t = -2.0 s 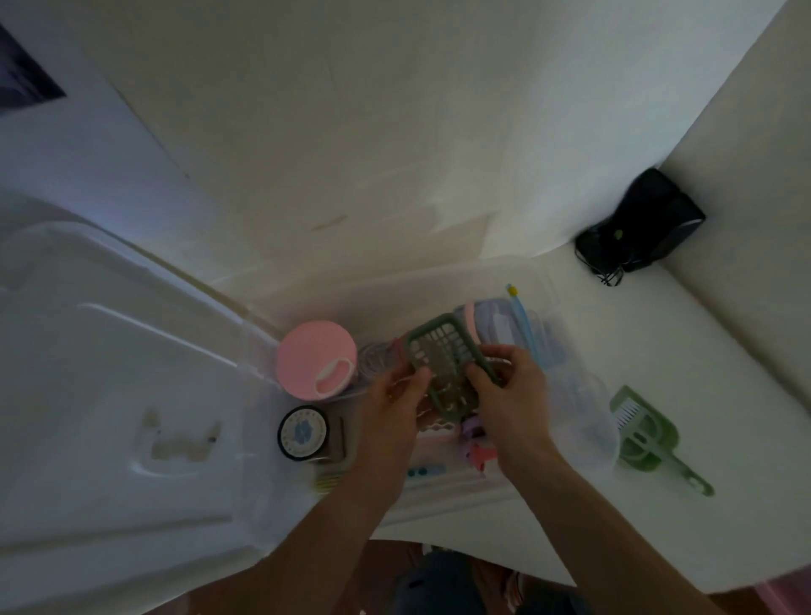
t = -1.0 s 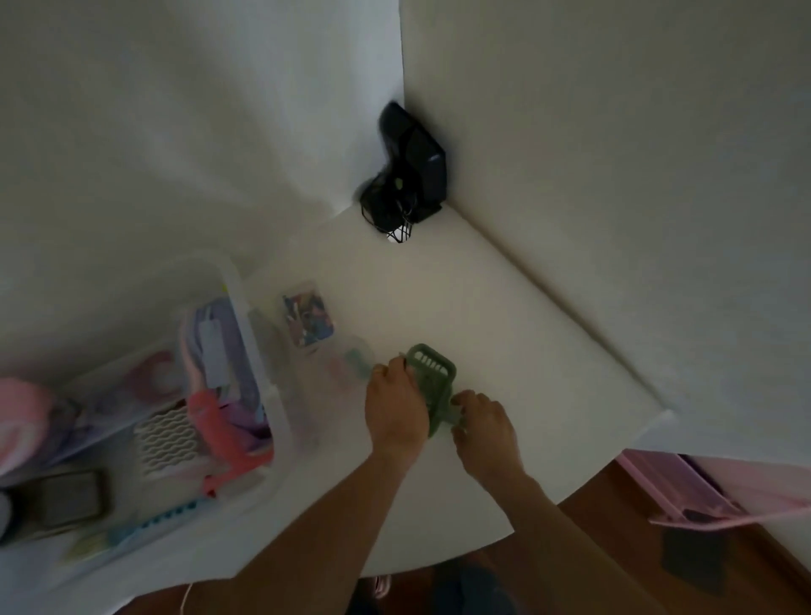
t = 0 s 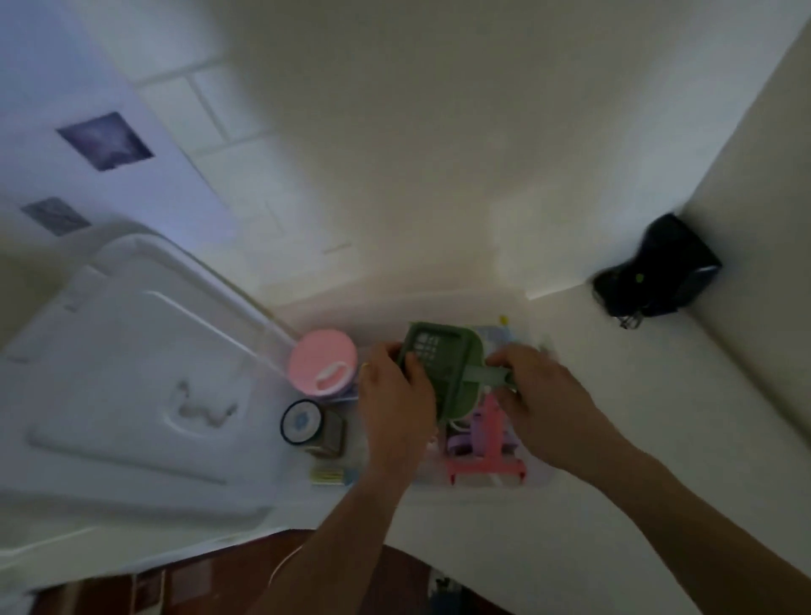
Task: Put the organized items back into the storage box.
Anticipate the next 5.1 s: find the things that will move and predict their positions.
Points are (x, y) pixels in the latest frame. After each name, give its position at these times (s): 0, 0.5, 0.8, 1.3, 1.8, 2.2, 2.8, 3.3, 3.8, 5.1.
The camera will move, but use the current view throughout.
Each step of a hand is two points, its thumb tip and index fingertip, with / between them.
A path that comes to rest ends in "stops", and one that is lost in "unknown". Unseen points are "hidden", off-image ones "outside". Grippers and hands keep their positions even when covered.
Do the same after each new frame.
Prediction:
small green slotted basket: (433, 365) (392, 360) (395, 364) (380, 367) stops
green mini dustpan with brush: (465, 373) (418, 361) (420, 362) (402, 364) stops
small clear rectangular box of colorful clips: (551, 366) (551, 366) (551, 366) (551, 366) (551, 366) (551, 366) (551, 366) (551, 366) (574, 379) (346, 430)
round clear plastic container: (574, 418) (574, 418) (574, 418) (574, 418) (574, 418) (574, 418) (574, 418) (588, 415) (586, 451) (581, 469)
left hand: (407, 354)/(403, 353) (369, 374)/(371, 364) (386, 385)/(386, 380) (379, 381)/(372, 382) (381, 378)/(370, 380) (383, 379)/(378, 396) (622, 441)/(566, 408) (623, 452)/(563, 415) (610, 484)/(550, 434) (337, 444)/(343, 433)
right hand: (499, 384)/(487, 367) (447, 367)/(436, 355) (439, 366)/(431, 351) (420, 355)/(414, 351) (422, 369)/(412, 354) (431, 376)/(421, 365) (599, 381)/(601, 358) (565, 380)/(568, 357) (564, 413)/(568, 363) (357, 436)/(355, 445)

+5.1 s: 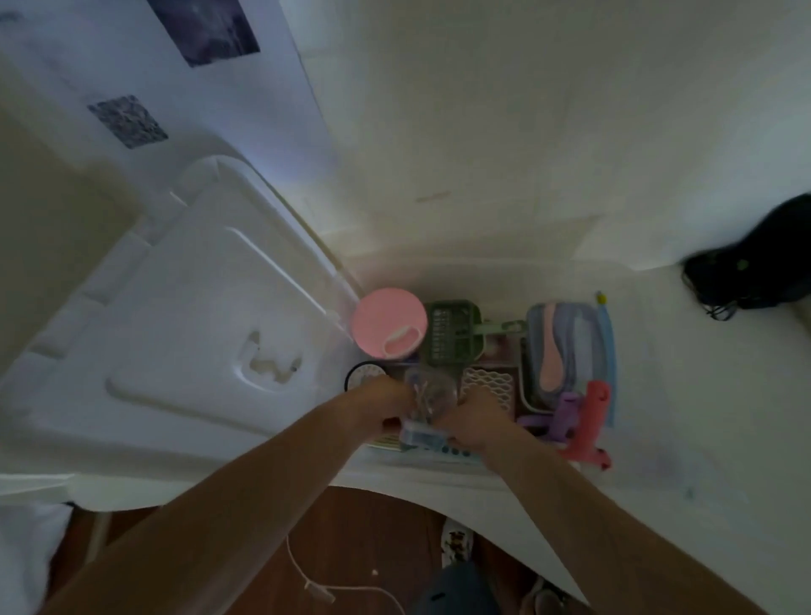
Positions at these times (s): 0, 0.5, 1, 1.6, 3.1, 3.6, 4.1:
small clear rectangular box of colorful clips: (428, 403) (435, 399) (434, 405) (435, 403) (433, 426) stops
round clear plastic container: (684, 476) (684, 476) (684, 476) (684, 476) (731, 482) outside (457, 391)
left hand: (416, 416)/(427, 407) (420, 420)/(429, 423) (418, 434)/(402, 411) (412, 415)/(402, 407) (727, 509)/(693, 459) (780, 464)/(731, 423) (443, 407)/(434, 420)
right hand: (436, 410)/(436, 420) (452, 418)/(459, 421) (480, 409)/(471, 370) (497, 405)/(476, 370) (762, 485)/(757, 450) outside (479, 399)/(478, 384)

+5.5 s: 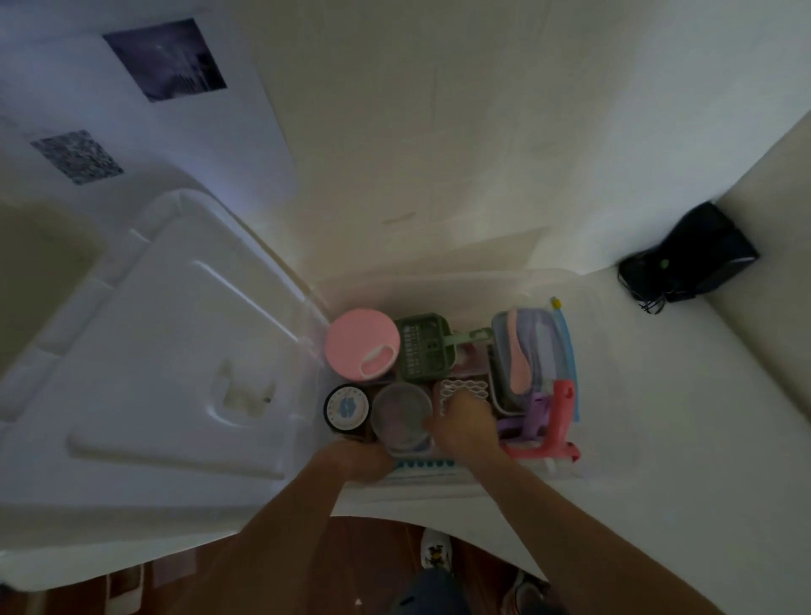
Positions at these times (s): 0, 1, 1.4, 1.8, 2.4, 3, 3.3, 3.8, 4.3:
translucent storage box lid with handle: (196, 374) (196, 374) (196, 374) (196, 374) (196, 374) (196, 374) (196, 374) (225, 372) (292, 382)
left hand: (385, 457)/(374, 449) (361, 377)/(364, 342) (339, 410)/(340, 364) (306, 420)/(327, 358) (314, 411)/(311, 361) (303, 418)/(306, 359) (304, 414)/(302, 359) (20, 406)/outside (84, 376)/(118, 341)
right hand: (429, 411)/(441, 410) (523, 348)/(506, 322) (555, 366)/(557, 350) (478, 415)/(465, 396) (582, 366)/(575, 336) (603, 377)/(594, 354) (545, 373)/(563, 385) (66, 282)/(139, 269) (266, 270)/(293, 272)

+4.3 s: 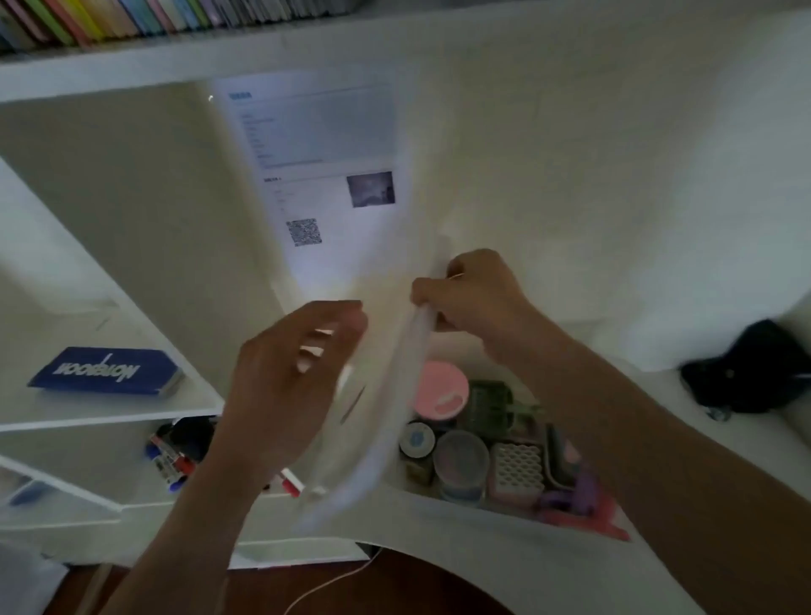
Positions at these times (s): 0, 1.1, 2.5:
translucent storage box lid with handle: (383, 399) (514, 437) (514, 435)
left hand: (357, 317)/(364, 308) (401, 393)/(389, 381) (431, 437)/(427, 392)
right hand: (415, 297)/(426, 301) (658, 425)/(664, 421) (606, 472)/(629, 431)

